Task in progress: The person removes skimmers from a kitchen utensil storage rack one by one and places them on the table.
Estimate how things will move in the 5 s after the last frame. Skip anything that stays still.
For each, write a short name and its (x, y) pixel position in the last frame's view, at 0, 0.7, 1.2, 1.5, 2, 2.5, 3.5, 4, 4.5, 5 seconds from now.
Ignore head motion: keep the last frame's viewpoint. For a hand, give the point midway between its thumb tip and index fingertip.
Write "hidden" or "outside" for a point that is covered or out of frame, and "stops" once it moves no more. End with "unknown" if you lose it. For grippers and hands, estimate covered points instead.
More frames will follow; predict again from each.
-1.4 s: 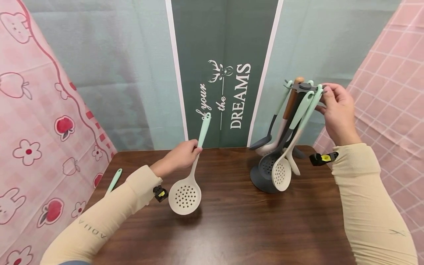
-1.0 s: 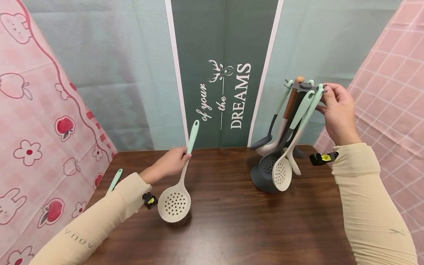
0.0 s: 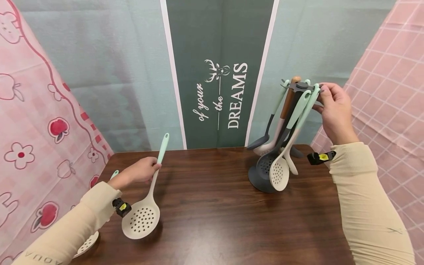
white skimmer with mint handle: (152, 190) (138, 202) (137, 206) (128, 208) (128, 209) (127, 209) (127, 210) (127, 210) (127, 211) (127, 204)
left hand: (163, 170) (145, 183) (140, 191) (135, 192) unknown

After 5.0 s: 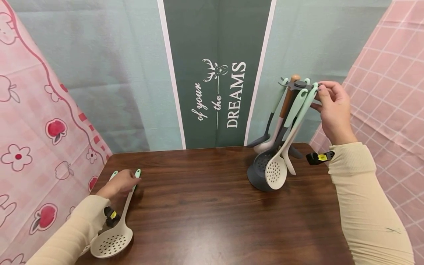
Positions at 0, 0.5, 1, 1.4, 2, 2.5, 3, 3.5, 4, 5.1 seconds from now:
dark gray skimmer with mint handle: (280, 139) (280, 139) (280, 139) (280, 139) (280, 139) (280, 139) (279, 140) (276, 141) (274, 140) (265, 142)
left hand: (139, 184) (168, 171) (206, 146) (239, 136) (266, 128) (287, 125) (291, 128) (290, 133) (286, 132) (281, 133)

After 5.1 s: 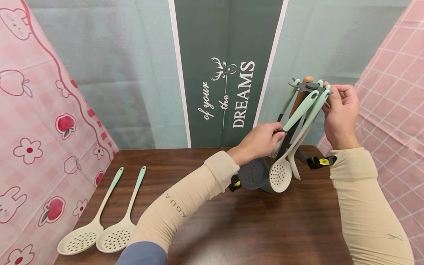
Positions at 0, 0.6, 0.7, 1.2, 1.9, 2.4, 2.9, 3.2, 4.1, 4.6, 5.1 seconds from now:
dark gray skimmer with mint handle: (273, 144) (273, 143) (274, 144) (274, 143) (276, 144) (275, 146) (262, 149) (246, 153) (212, 164) (195, 171) (182, 181)
left hand: (290, 135) (290, 136) (291, 136) (291, 136) (293, 137) (291, 138) (275, 142) (260, 143) (224, 151) (203, 155) (190, 162)

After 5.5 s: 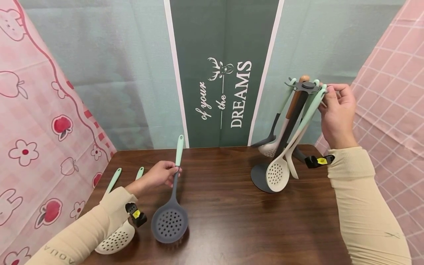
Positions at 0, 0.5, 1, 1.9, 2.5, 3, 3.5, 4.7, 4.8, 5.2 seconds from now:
dark gray skimmer with mint handle: (175, 190) (165, 199) (161, 206) (160, 205) (159, 202) (158, 203) (160, 202) (159, 202) (158, 202) (158, 209)
left hand: (183, 172) (176, 182) (172, 191) (167, 190) (168, 191) (166, 192) (167, 191) (166, 189) (167, 189) (171, 184)

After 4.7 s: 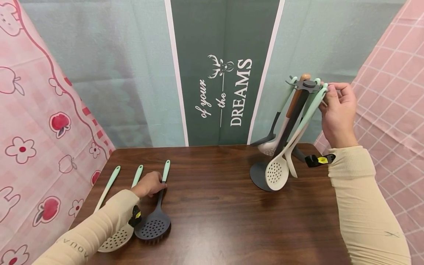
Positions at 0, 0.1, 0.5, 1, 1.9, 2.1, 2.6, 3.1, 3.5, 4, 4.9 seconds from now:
dark gray skimmer with mint handle: (160, 202) (159, 202) (160, 193) stops
left hand: (166, 188) (166, 187) (171, 182) (179, 177) (206, 166) (222, 159) (272, 137) (299, 138) (301, 142) (301, 143) (300, 146)

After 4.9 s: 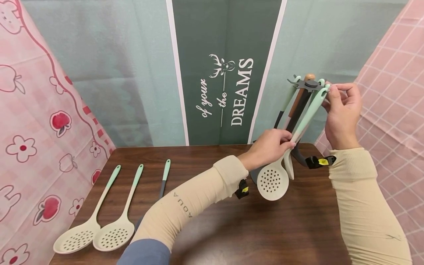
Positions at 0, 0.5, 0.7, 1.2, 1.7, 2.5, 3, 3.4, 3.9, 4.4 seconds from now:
white skimmer with mint handle: (289, 146) (290, 150) (288, 149) (287, 148) (290, 148) (279, 150) (263, 149) (245, 149) (227, 153) (217, 158)
left hand: (302, 145) (303, 148) (301, 147) (301, 145) (304, 145) (293, 144) (275, 144) (256, 143) (238, 145) (227, 150)

